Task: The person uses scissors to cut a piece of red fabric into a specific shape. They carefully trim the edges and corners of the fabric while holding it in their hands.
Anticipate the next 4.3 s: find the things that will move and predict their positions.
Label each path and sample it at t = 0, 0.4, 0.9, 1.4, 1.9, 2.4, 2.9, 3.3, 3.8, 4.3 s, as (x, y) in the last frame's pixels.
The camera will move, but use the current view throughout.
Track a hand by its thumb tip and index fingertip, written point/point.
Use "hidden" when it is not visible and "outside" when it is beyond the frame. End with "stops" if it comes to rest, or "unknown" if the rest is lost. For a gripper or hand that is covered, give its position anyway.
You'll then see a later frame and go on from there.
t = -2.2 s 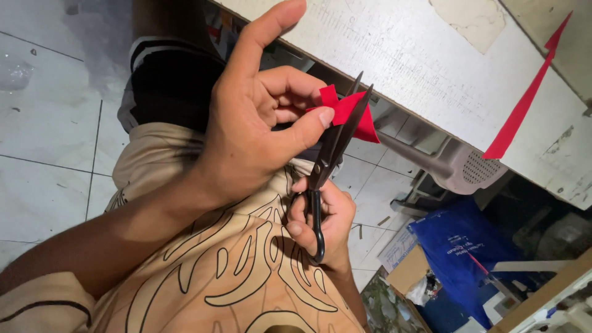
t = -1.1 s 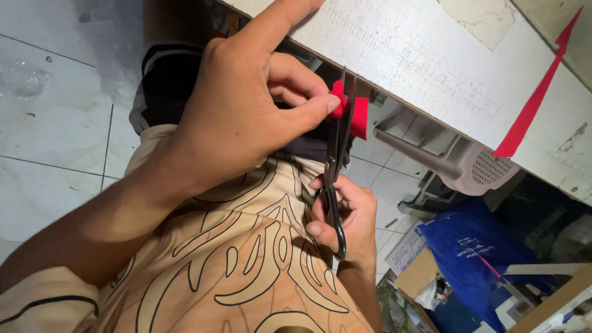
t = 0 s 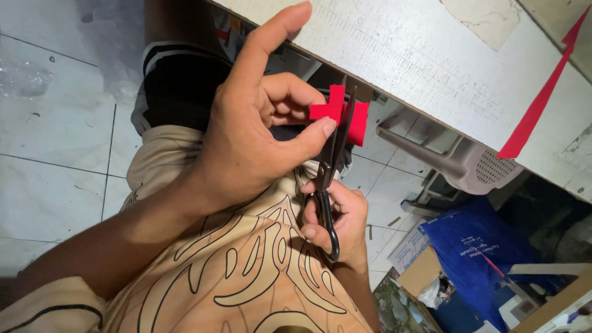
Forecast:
black scissors: (327, 168) (327, 169) (327, 168) (328, 168) (328, 168) (328, 170) (330, 172) (332, 173) (337, 163) (337, 160)
small cross-shaped red fabric piece: (340, 114) (341, 114) (341, 113) (343, 114) (343, 115) (339, 116) (344, 116) (349, 117) (351, 115) (352, 111)
left hand: (333, 125)/(303, 12) (333, 124)/(306, 13) (335, 124)/(306, 15) (335, 124)/(309, 17) (335, 125)/(311, 17) (336, 119)/(308, 23) (345, 133)/(310, 27) (343, 136)/(305, 32) (343, 138)/(302, 55) (343, 133)/(303, 47)
right hand: (303, 226)/(305, 193) (304, 227)/(305, 193) (304, 224)/(306, 193) (304, 223)/(306, 195) (303, 224)/(307, 194) (306, 229)/(307, 197) (303, 228)/(307, 195) (303, 233)/(306, 193) (298, 233)/(302, 212) (298, 229)/(302, 189)

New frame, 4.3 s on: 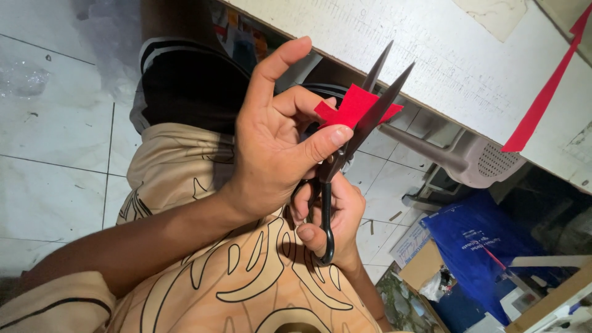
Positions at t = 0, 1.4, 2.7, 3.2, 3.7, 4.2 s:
black scissors: (339, 157) (340, 162) (343, 179) (343, 179) (334, 171) (336, 158)
small cross-shaped red fabric piece: (355, 107) (358, 114) (337, 133) (331, 136) (345, 114) (352, 101)
left hand: (346, 130)/(304, 42) (350, 139)/(310, 57) (336, 149)/(323, 67) (328, 149)/(326, 74) (333, 138)/(317, 58) (347, 123)/(337, 110)
right hand: (302, 228)/(304, 187) (297, 226)/(308, 210) (338, 251)/(325, 198) (342, 250)/(329, 202) (320, 237)/(313, 195) (290, 220)/(306, 190)

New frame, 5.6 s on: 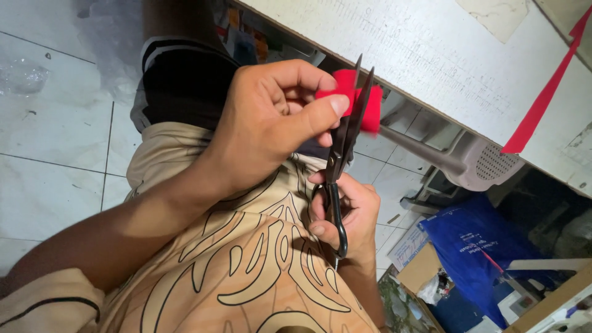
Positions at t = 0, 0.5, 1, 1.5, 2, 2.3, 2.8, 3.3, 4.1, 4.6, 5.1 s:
small cross-shaped red fabric piece: (350, 97) (346, 100) (346, 103) (344, 108) (358, 106) (360, 108) (353, 107) (348, 104) (345, 108) stops
left hand: (346, 103)/(338, 101) (338, 103)/(337, 110) (336, 95)/(332, 115) (343, 118)/(343, 100) (350, 117)/(348, 118) (353, 117)/(349, 122) (350, 114)/(347, 123) (346, 112)/(342, 120) (340, 115)/(338, 117) (339, 114)/(339, 121) (341, 115)/(334, 122)
right hand: (314, 224)/(312, 183) (313, 226)/(308, 186) (308, 225)/(307, 185) (310, 226)/(307, 188) (301, 224)/(305, 183) (313, 238)/(313, 181) (311, 235)/(312, 179) (308, 227)/(309, 177) (312, 237)/(307, 184) (315, 244)/(308, 183) (314, 237)/(308, 183)

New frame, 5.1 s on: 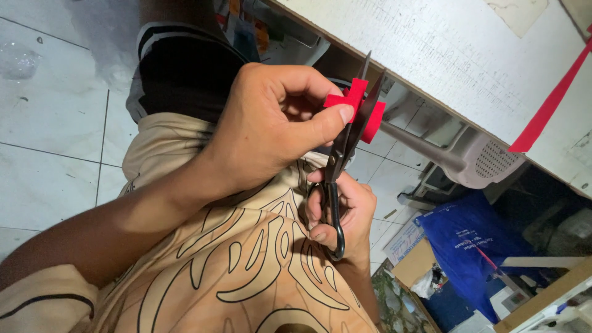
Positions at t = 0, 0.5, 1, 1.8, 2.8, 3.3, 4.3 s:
left hand: (350, 110)/(343, 117) (351, 110)/(347, 114) (351, 107)/(348, 111) (341, 97)/(340, 113) (344, 93)/(343, 110) (346, 93)/(346, 111) (345, 103)/(345, 117)
right hand: (318, 235)/(311, 179) (318, 234)/(312, 180) (314, 227)/(312, 180) (312, 231)/(310, 184) (312, 225)/(313, 182) stops

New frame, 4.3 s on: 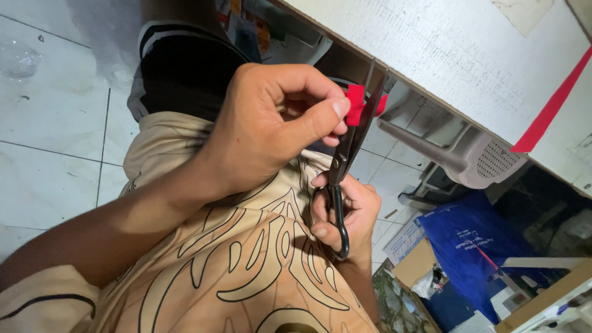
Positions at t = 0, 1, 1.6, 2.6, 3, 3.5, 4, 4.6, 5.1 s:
small cross-shaped red fabric piece: (355, 105) (351, 109) (359, 112) (358, 110) (363, 110) (363, 114) (365, 109) (364, 108) (366, 104)
left hand: (347, 102)/(347, 117) (344, 109)/(342, 121) (346, 121)/(347, 125) (346, 89)/(350, 104) (358, 101)/(356, 110) (355, 113)/(350, 118) (351, 106)/(350, 116) (352, 106)/(352, 116) (355, 107)/(354, 96)
right hand: (313, 224)/(315, 186) (313, 230)/(313, 188) (316, 226)/(316, 186) (316, 228)/(313, 186) (317, 226)/(315, 187) (310, 219)/(312, 182) (311, 214)/(313, 181) (310, 209)/(314, 180) (307, 211)/(311, 183)

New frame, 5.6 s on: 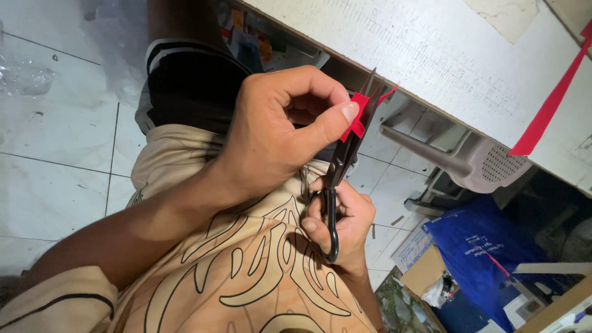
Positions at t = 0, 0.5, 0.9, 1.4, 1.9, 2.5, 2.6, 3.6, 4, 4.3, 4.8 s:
black scissors: (336, 168) (336, 166) (336, 165) (337, 158) (364, 143) (364, 163) (367, 165) (573, 141) outside outside outside
small cross-shaped red fabric piece: (355, 118) (353, 116) (354, 114) (354, 107) (394, 68) (393, 85) (414, 81) (482, 7) outside (546, 17) (480, 61)
left hand: (351, 106)/(347, 115) (348, 104)/(344, 114) (351, 103)/(346, 112) (349, 96)/(344, 106) (368, 58)/(379, 46) (413, 68)/(413, 68) (411, 68)/(409, 73) outside outside outside (481, 35)/outside
right hand: (305, 216)/(311, 191) (302, 210)/(311, 190) (303, 208)/(312, 190) (303, 196)/(313, 189) (324, 189)/(332, 174) (325, 214)/(325, 191) (326, 211)/(326, 190) (490, 139)/(562, 110) (544, 126)/outside outside (473, 59)/(468, 73)

